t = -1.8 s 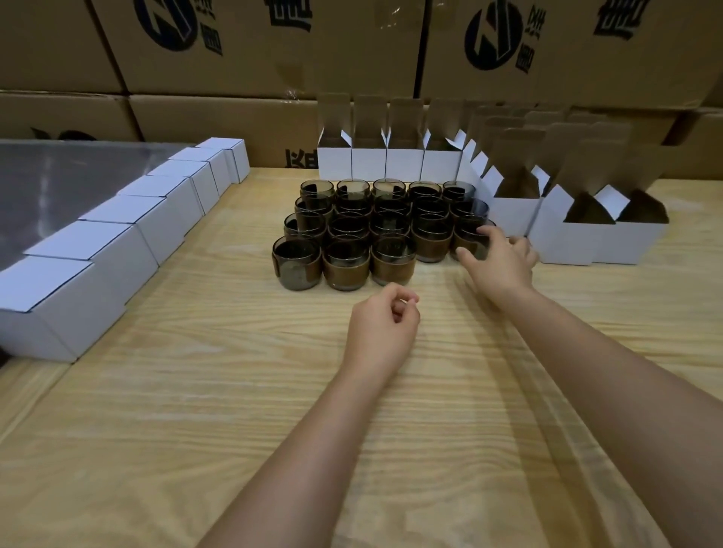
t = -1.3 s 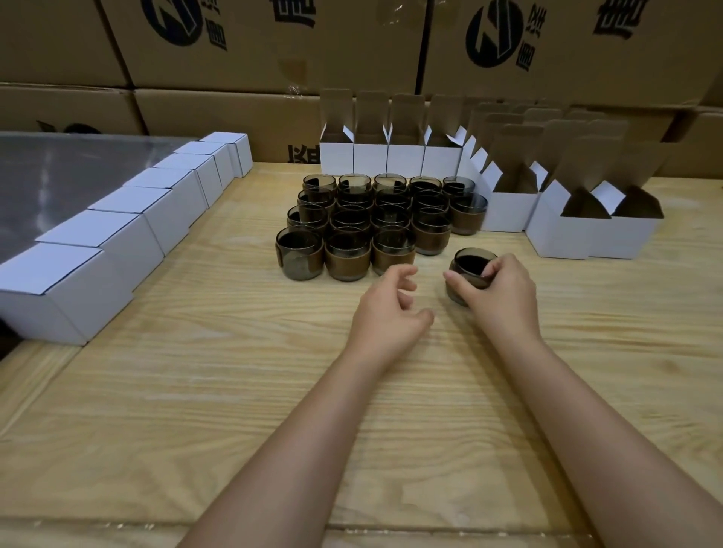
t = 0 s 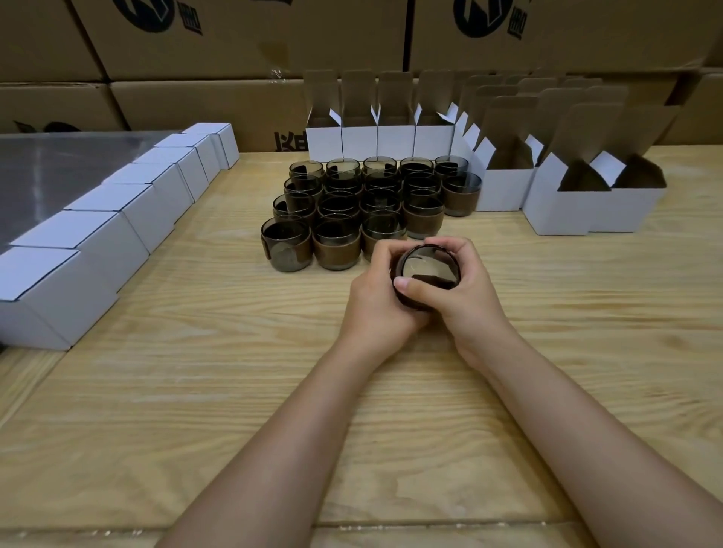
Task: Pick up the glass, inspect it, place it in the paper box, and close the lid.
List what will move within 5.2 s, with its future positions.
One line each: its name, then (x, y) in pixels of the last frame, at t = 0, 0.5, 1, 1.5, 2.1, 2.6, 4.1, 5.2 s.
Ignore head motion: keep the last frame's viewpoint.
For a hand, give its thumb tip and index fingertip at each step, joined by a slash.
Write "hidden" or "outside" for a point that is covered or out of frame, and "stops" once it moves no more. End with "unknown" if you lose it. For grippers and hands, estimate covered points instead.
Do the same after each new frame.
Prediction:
smoked glass with brown sleeve: (426, 277) (429, 283) (412, 266) (417, 268) (433, 252) (431, 271) (412, 261) (421, 263)
left hand: (434, 306)/(420, 249) (451, 307)/(431, 252) (446, 295)/(405, 240) (427, 283)/(404, 237) (463, 301)/(409, 213) (455, 302)/(430, 227) (442, 283)/(414, 223) (436, 284)/(421, 231)
right hand: (395, 285)/(424, 242) (430, 237)/(432, 252) (431, 264)/(417, 225) (387, 293)/(413, 232) (441, 232)/(440, 235) (453, 244)/(401, 262) (418, 264)/(417, 223) (378, 283)/(423, 235)

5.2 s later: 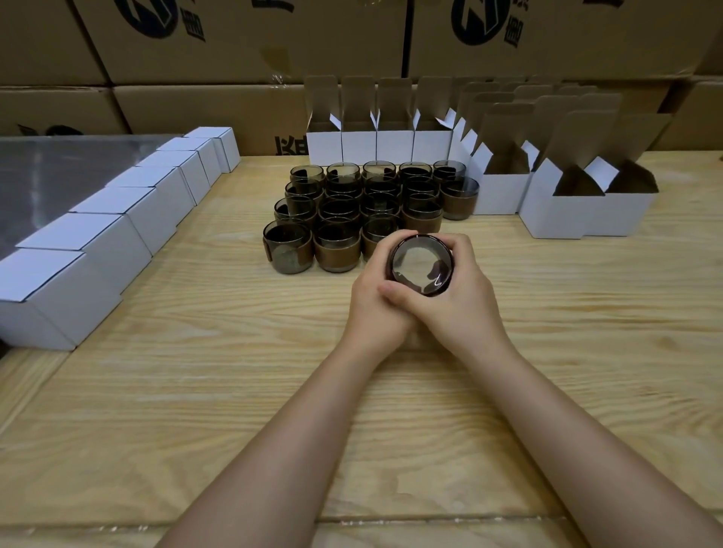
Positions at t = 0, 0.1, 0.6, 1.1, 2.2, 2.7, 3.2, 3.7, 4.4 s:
smoked glass with brown sleeve: (420, 266) (419, 265) (428, 257) (413, 252) (420, 244) (420, 241) (417, 241) (412, 242) (418, 238)
left hand: (435, 286)/(420, 234) (437, 283)/(418, 230) (391, 238)/(442, 260) (384, 240)/(436, 248) (409, 245)/(407, 222) (380, 232)/(401, 218) (402, 249)/(399, 223) (416, 257)/(389, 212) (425, 275)/(396, 220)
right hand: (379, 285)/(422, 238) (379, 286)/(420, 232) (398, 284)/(442, 216) (384, 282)/(454, 233) (417, 261)/(456, 219) (411, 259)/(445, 221) (436, 254)/(435, 229) (418, 254)/(435, 236) (456, 235)/(425, 237)

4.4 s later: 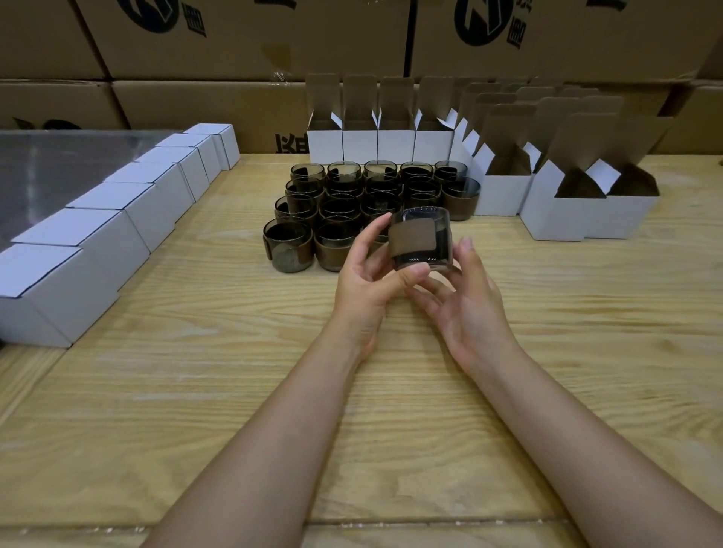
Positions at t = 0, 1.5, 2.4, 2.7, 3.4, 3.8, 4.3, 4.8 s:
smoked glass with brown sleeve: (420, 238) (420, 254) (438, 282) (439, 279) (414, 276) (403, 271) (393, 269) (391, 270)
small white paper box: (559, 202) (559, 202) (559, 202) (559, 202) (559, 202) (559, 202) (564, 203) (502, 255)
left hand: (427, 275)/(398, 219) (445, 289)/(409, 216) (440, 308)/(430, 247) (448, 312)/(434, 246) (429, 301)/(398, 251) (421, 293)/(383, 240) (412, 286)/(362, 229) (440, 298)/(435, 242)
right hand: (458, 236)/(427, 237) (442, 244)/(421, 239) (465, 267)/(448, 249) (464, 266)/(450, 251) (418, 264)/(418, 253) (492, 222)/(515, 206) (559, 210)/(564, 192) (495, 252)/(490, 248)

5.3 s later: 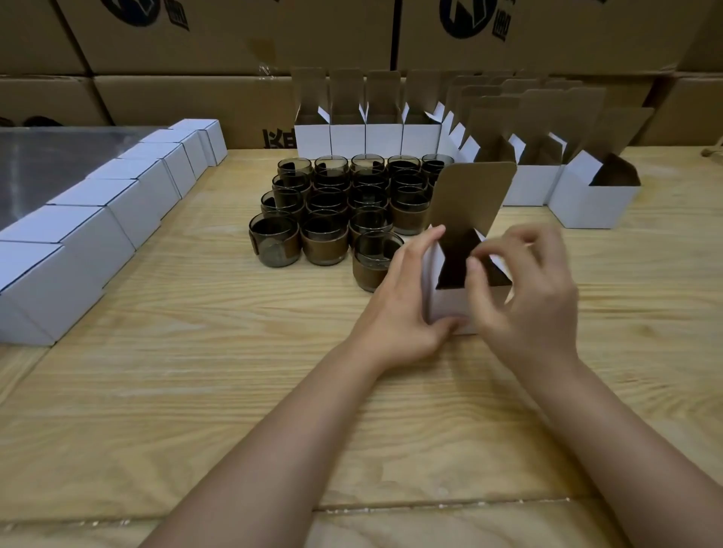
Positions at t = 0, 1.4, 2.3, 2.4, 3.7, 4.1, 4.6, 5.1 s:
smoked glass with brown sleeve: (376, 262) (376, 262) (376, 262) (376, 262) (376, 262) (373, 266) (378, 220) (467, 254)
small white paper box: (464, 287) (470, 292) (494, 298) (495, 298) (494, 311) (490, 312) (471, 300) (460, 296)
left hand: (461, 315)/(443, 223) (416, 251)/(425, 242) (452, 278)/(441, 260) (454, 280)/(448, 262) (499, 325)/(458, 249) (486, 329)/(453, 266) (477, 317)/(439, 245) (458, 311)/(425, 234)
right hand: (474, 255)/(476, 257) (507, 254)/(487, 248) (519, 214)/(512, 243) (514, 221)/(504, 248) (425, 238)/(438, 212) (352, 266)/(381, 224) (353, 201)/(388, 201) (434, 238)/(467, 223)

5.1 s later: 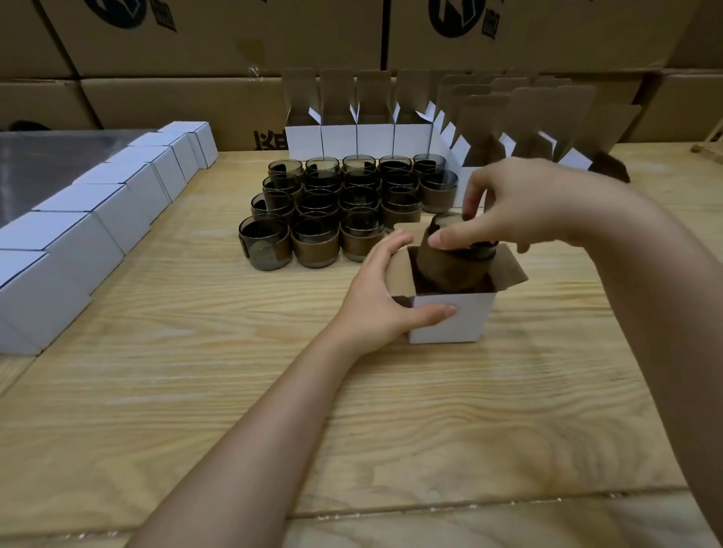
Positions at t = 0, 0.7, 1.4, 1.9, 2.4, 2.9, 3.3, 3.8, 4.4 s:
smoked glass with brown sleeve: (455, 255) (445, 280) (437, 280) (437, 280) (437, 280) hidden hidden hidden hidden
small white paper box: (448, 297) (448, 296) (445, 296) (445, 296) (430, 299) (425, 301) stops
left hand: (450, 312)/(416, 235) (448, 312)/(411, 234) (449, 311)/(412, 231) (379, 235)/(416, 230) (413, 257)/(413, 231) (400, 252)/(414, 267) (400, 244)/(415, 263) (398, 245)/(419, 256) (414, 276)/(422, 238)
right hand: (422, 240)/(456, 224) (412, 286)/(456, 265) (450, 246)/(464, 221) (447, 254)/(434, 236) (439, 245)/(449, 211) (442, 294)/(429, 264) (425, 305)/(411, 258) (419, 293)/(395, 263) (431, 284)/(406, 235)

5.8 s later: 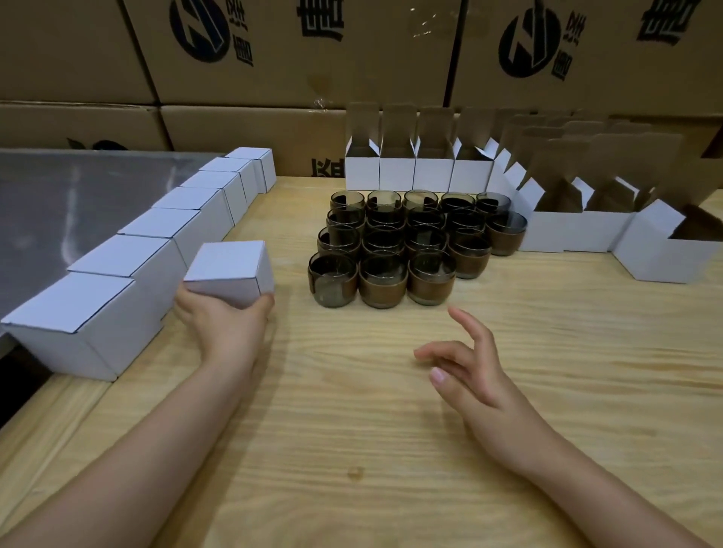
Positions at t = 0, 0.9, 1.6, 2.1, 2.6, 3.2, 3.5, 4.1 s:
small white paper box: (230, 277) hidden (289, 174) stops
smoked glass with brown sleeve: (432, 278) (432, 278) (432, 278) (432, 278) (432, 278) (467, 309) (468, 304) (480, 314)

